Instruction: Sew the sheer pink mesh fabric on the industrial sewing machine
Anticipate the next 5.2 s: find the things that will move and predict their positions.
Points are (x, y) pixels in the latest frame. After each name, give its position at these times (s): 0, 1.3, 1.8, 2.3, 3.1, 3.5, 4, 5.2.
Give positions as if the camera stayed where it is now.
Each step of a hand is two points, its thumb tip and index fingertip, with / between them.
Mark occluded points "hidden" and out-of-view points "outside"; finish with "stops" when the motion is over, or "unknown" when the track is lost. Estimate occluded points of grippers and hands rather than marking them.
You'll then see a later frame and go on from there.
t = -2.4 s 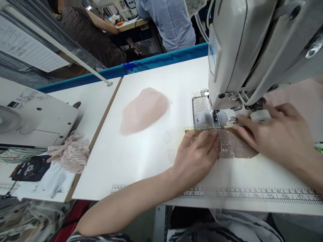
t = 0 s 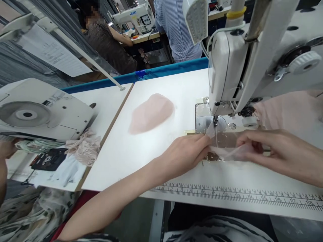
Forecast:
sheer pink mesh fabric piece: (223, 147) (225, 151) (222, 147) (223, 138) (224, 127) (222, 136) (219, 139) (217, 131)
left hand: (210, 149)/(207, 150) (214, 157)/(221, 150) (213, 152)/(219, 143) (211, 139)/(218, 129) (212, 127)/(215, 133) (215, 137)/(214, 140) (210, 147)/(219, 140) (210, 135)/(215, 131)

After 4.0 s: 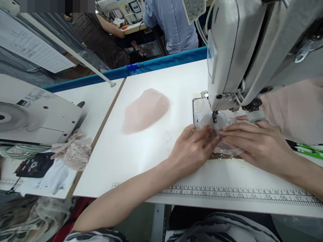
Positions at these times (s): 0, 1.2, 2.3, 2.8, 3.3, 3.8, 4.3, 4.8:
sheer pink mesh fabric piece: (220, 136) (217, 128) (214, 125) (214, 125) (215, 135) (218, 134) stops
left hand: (210, 145)/(219, 137) (210, 132)/(214, 128) (210, 127)/(214, 123) (215, 134)/(202, 134) (212, 132)/(215, 126) (218, 144)/(217, 127) (220, 144)/(217, 128) (220, 165)/(218, 140)
right hand: (235, 138)/(221, 143) (232, 129)/(221, 131) (232, 125)/(218, 125) (234, 128)/(218, 124) (225, 136)/(218, 135) (225, 131)/(221, 119) (225, 131)/(220, 119) (225, 147)/(221, 138)

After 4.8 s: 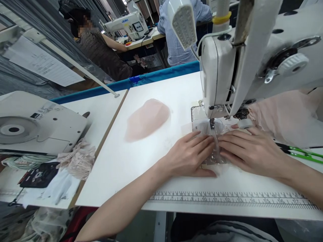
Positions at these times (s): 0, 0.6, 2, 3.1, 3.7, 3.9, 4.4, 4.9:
sheer pink mesh fabric piece: (215, 140) (212, 138) (212, 134) (209, 126) (205, 122) (204, 119) (197, 125) (215, 151)
left hand: (219, 169)/(216, 145) (217, 154)/(215, 141) (210, 147)/(213, 136) (212, 148)/(212, 136) (212, 143)/(209, 128) (212, 139)/(207, 124) (215, 148)/(208, 136) (209, 145)/(205, 142)
right hand: (223, 152)/(218, 144) (221, 162)/(215, 145) (227, 146)/(216, 149) (225, 140)/(216, 140) (220, 138)/(215, 132) (220, 138)/(216, 129) (229, 141)/(215, 138) (233, 149)/(225, 157)

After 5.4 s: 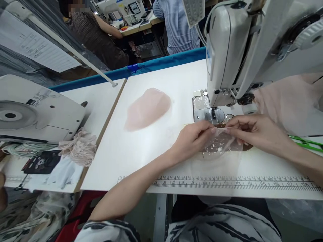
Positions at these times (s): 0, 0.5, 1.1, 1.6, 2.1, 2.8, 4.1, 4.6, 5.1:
sheer pink mesh fabric piece: (221, 155) (224, 165) (221, 164) (217, 162) (228, 172) (223, 154) (223, 137) stops
left hand: (215, 128)/(210, 140) (217, 143)/(215, 140) (216, 138)/(218, 140) (217, 138)/(217, 134) (225, 153)/(221, 154) (215, 141)/(219, 138) (217, 135)/(218, 125) (216, 132)/(218, 121) (211, 140)/(219, 131)
right hand: (224, 130)/(224, 134) (219, 138)/(221, 142) (223, 139)/(222, 141) (225, 142)/(220, 138) (229, 149)/(227, 155) (222, 126)/(220, 129) (224, 124)/(219, 113) (226, 122)/(217, 113) (233, 135)/(232, 140)

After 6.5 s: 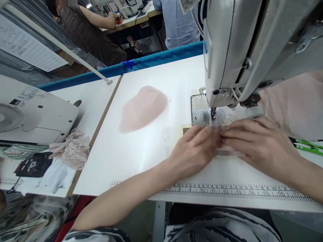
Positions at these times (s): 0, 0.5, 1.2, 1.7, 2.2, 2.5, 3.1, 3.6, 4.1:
sheer pink mesh fabric piece: (221, 138) (218, 134) (216, 129) (215, 127) (215, 124) (214, 123) (217, 131) (217, 131) (212, 127)
left hand: (215, 146)/(219, 140) (211, 144)/(218, 135) (212, 139)/(217, 130) (212, 141)/(216, 131) (212, 137)/(215, 127) (213, 137)/(214, 126) (207, 130)/(205, 118) (213, 135)/(206, 120) (216, 134)/(215, 124)
right hand: (230, 140)/(224, 146) (232, 138)/(221, 141) (223, 133)/(219, 129) (226, 134)/(218, 128) (225, 130)/(219, 125) (224, 129)/(219, 123) (238, 123)/(231, 126) (244, 126)/(225, 127) (238, 129)/(219, 129)

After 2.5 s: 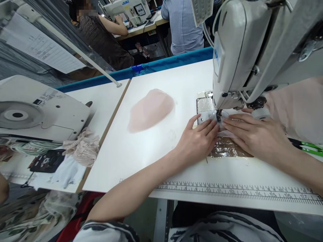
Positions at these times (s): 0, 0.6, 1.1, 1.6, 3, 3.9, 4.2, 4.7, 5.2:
sheer pink mesh fabric piece: (220, 124) (223, 132) (223, 132) (218, 128) (212, 126) (212, 125) (213, 123) (212, 121) (212, 120)
left hand: (219, 137)/(220, 127) (214, 130)/(212, 119) (220, 135)/(212, 122) (222, 135)/(220, 125) (228, 158)/(220, 139) (217, 145)/(220, 134) (217, 141)/(220, 131) (217, 143)/(221, 135) (222, 146)/(220, 135)
right hand: (230, 130)/(224, 125) (244, 125)/(237, 127) (250, 128)/(231, 128) (244, 130)/(225, 130) (235, 135)/(224, 134) (232, 140)/(221, 141) (233, 136)/(222, 137) (233, 135)/(223, 132) (228, 136)/(223, 134)

